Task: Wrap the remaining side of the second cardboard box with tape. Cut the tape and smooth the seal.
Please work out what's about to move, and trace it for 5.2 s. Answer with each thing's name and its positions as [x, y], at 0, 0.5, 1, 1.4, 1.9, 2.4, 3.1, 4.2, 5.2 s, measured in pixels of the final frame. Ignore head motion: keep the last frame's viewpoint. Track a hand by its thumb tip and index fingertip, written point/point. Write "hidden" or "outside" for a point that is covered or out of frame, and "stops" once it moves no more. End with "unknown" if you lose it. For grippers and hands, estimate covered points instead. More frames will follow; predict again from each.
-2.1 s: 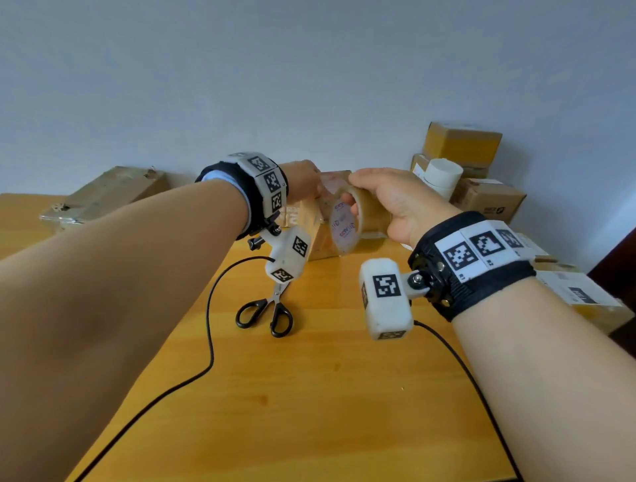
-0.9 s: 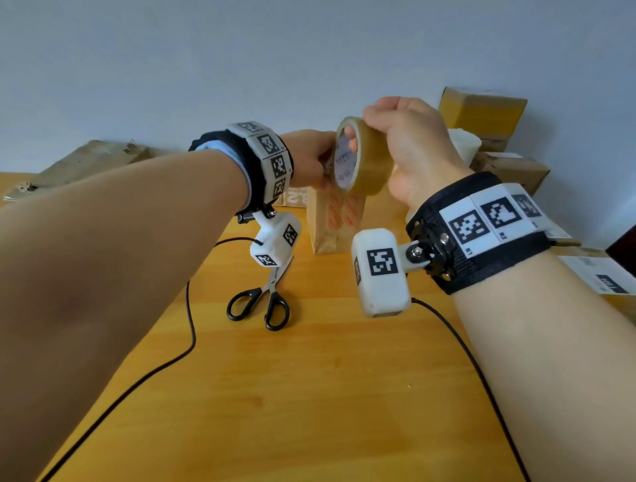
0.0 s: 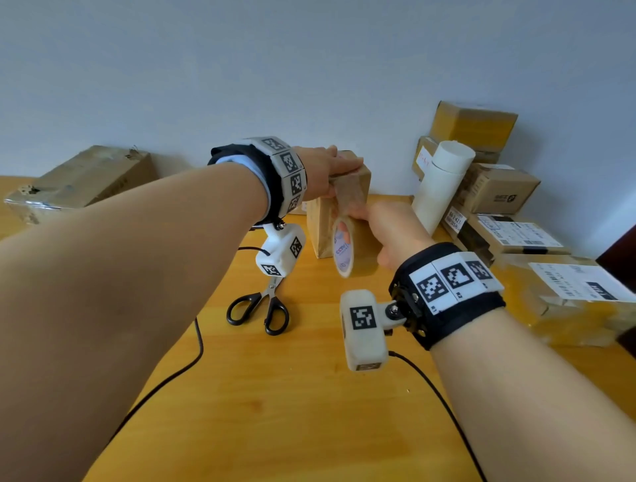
clear yellowish tape roll: [342, 235] [333, 243] [335, 240] [335, 240] [339, 237] [325, 239] [322, 237] [322, 238] [297, 250]
black-handled scissors: [264, 302] [264, 302] [264, 302] [288, 316] [312, 310] [398, 218] [399, 203] [385, 206] [342, 278]
left hand: [338, 185]/[362, 154] [317, 181]/[357, 158] [321, 185]/[336, 163] [315, 186]/[340, 168] [338, 208]/[345, 168] [331, 205]/[344, 164] [331, 205]/[343, 161] [331, 206]/[341, 163] [307, 231]/[344, 159]

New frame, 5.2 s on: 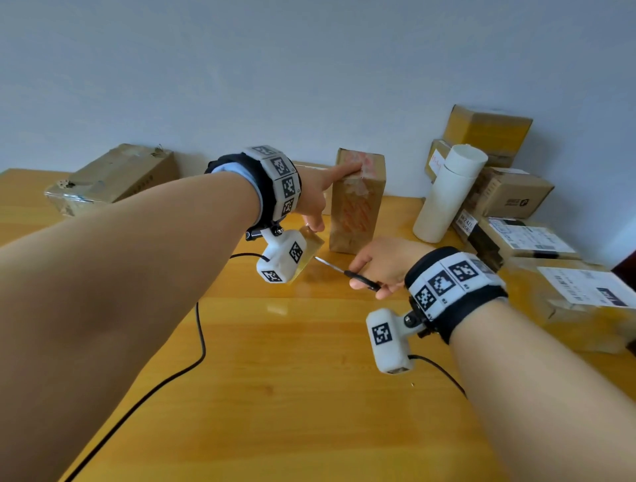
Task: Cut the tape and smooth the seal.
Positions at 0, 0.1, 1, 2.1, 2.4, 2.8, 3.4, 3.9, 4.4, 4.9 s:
clear yellowish tape roll: [309, 246] [309, 247] [315, 244] [283, 267] [275, 281] [262, 297] [292, 295] [287, 274] [295, 225] [285, 201]
small cardboard box with red print and white label: [357, 202] [356, 202] [344, 200] [331, 212] [296, 310] [229, 428] stops
black-handled scissors: [352, 275] [348, 281] [342, 294] stops
left hand: [320, 229]/[357, 160] [317, 229]/[358, 160] [317, 230]/[355, 158] [298, 238]/[301, 159] [284, 235]/[288, 159] [281, 238]/[267, 140] [293, 257]/[278, 258] [300, 260]/[296, 213] [312, 249]/[299, 185] [294, 216]/[288, 139]
right hand: [348, 284]/[348, 275] [347, 293]/[348, 277] [351, 181]/[359, 172] [354, 204]/[340, 203] [311, 220]/[308, 228] [274, 268]/[282, 245] [287, 229]/[297, 241] [295, 228]/[305, 237] [306, 207]/[320, 213] [345, 187]/[344, 192]

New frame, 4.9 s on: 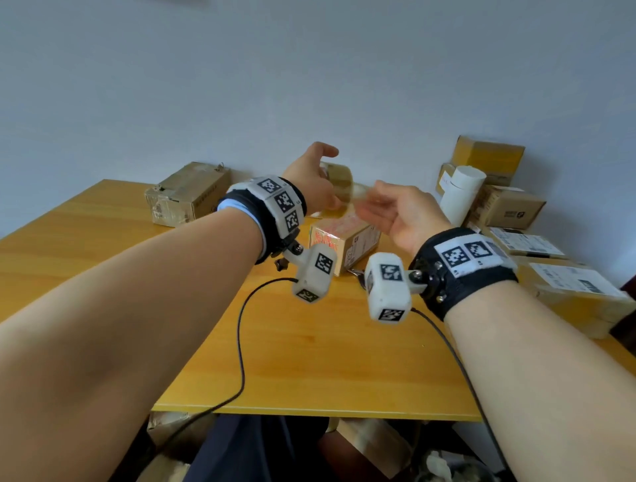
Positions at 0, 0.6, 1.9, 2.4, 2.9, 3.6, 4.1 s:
clear yellowish tape roll: [336, 191] [395, 193] [413, 278] stops
small cardboard box with red print and white label: [345, 242] [345, 242] [268, 292] [234, 312] [256, 308] [309, 299] [315, 298]
left hand: [338, 206]/[334, 154] [349, 179]/[323, 161] [278, 298]/[275, 247] [274, 318]/[270, 257] [274, 315]/[272, 265] [329, 306]/[313, 239] [326, 312]/[329, 245]
right hand: [373, 187]/[372, 192] [391, 197]/[397, 185] [306, 220]/[294, 227] [272, 257]/[276, 238] [289, 236]/[300, 251] [339, 240]/[341, 258] [347, 223]/[336, 256]

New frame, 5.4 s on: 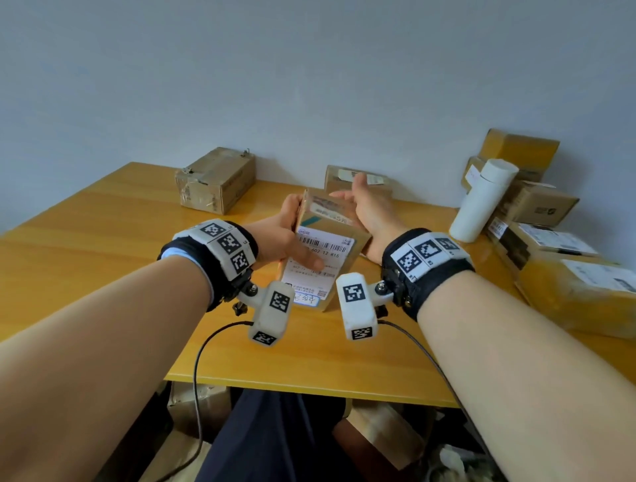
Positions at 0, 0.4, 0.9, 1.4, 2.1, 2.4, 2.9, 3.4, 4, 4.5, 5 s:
small cardboard box with red print and white label: [324, 248] [326, 234] [342, 248] [321, 286] [329, 284] [342, 278] [346, 283] [350, 243] [338, 246] [331, 239] [325, 243]
left hand: [315, 271]/[317, 211] [338, 251]/[320, 214] [329, 241]/[319, 207] [324, 280]/[314, 235] [318, 282]/[315, 215] [331, 288]/[339, 206] [366, 301]/[349, 231] [362, 267]/[347, 203] [351, 251]/[335, 187] [332, 258]/[313, 196] [328, 254]/[307, 199]
right hand: [358, 175]/[332, 204] [363, 147]/[330, 182] [345, 142]/[328, 185] [306, 212]/[318, 237] [316, 260]/[311, 235] [369, 221]/[364, 230] [356, 238]/[362, 220] [389, 177]/[362, 214] [339, 158]/[340, 190] [343, 158]/[349, 206] [328, 182]/[329, 166]

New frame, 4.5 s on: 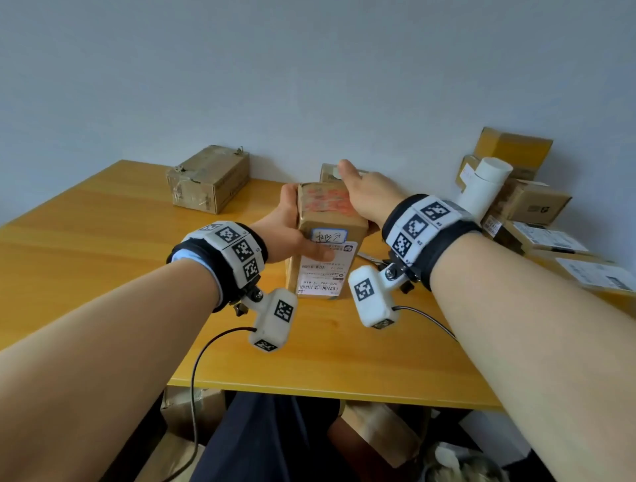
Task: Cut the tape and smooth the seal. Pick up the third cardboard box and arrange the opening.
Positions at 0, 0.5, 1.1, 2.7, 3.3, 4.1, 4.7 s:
small cardboard box with red print and white label: [327, 238] [322, 242] [323, 225] [353, 160] stops
worn brown cardboard box with top seam: [209, 178] [209, 178] [209, 178] [209, 178] [209, 178] [263, 185] [307, 230]
left hand: [328, 257]/[308, 194] [324, 253]/[302, 198] [312, 251]/[306, 210] [319, 167]/[315, 159] [289, 173]/[278, 161] [280, 191]/[232, 162] [286, 224]/[273, 219]
right hand: [338, 156]/[345, 205] [324, 180]/[324, 164] [361, 159]/[344, 185] [369, 156]/[387, 154] [315, 177]/[311, 175] [296, 185]/[300, 194] [316, 228]/[323, 236]

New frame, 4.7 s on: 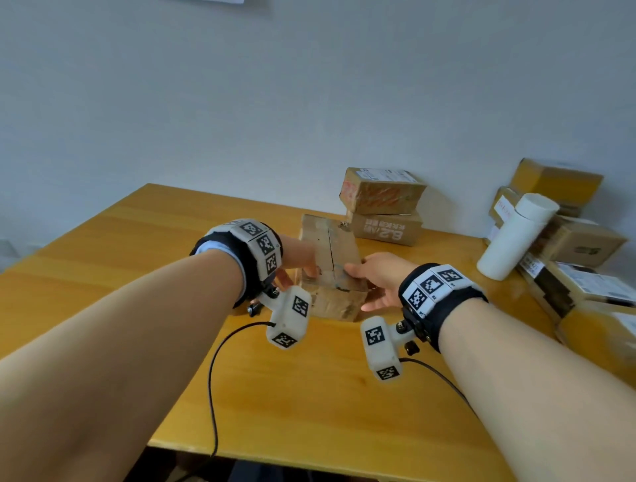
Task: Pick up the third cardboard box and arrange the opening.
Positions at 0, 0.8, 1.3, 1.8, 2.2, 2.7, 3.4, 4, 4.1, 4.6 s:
clear yellowish tape roll: hidden [482, 312] [482, 312] [482, 312] [482, 312] [482, 312] [482, 312] [482, 312] [482, 312] [450, 298]
worn brown cardboard box with top seam: [331, 266] [340, 262] [344, 259] [343, 259] [342, 258] [342, 259] [341, 258] [334, 256] [341, 257] [341, 257]
left hand: [312, 268]/[297, 259] [316, 265]/[316, 235] [327, 265]/[331, 245] [328, 267]/[332, 243] [327, 267]/[330, 244] [314, 271]/[329, 243] [325, 267]/[334, 239] [323, 240]/[322, 223] [317, 228]/[324, 214] [342, 256]/[357, 235]
right hand: [343, 270]/[349, 278] [369, 255]/[369, 246] [363, 247]/[361, 240] [354, 246]/[355, 248] [331, 254]/[356, 244] [330, 258]/[357, 243] [332, 254]/[359, 235] [354, 251]/[354, 242] [363, 253]/[362, 244] [451, 303]/[440, 286]

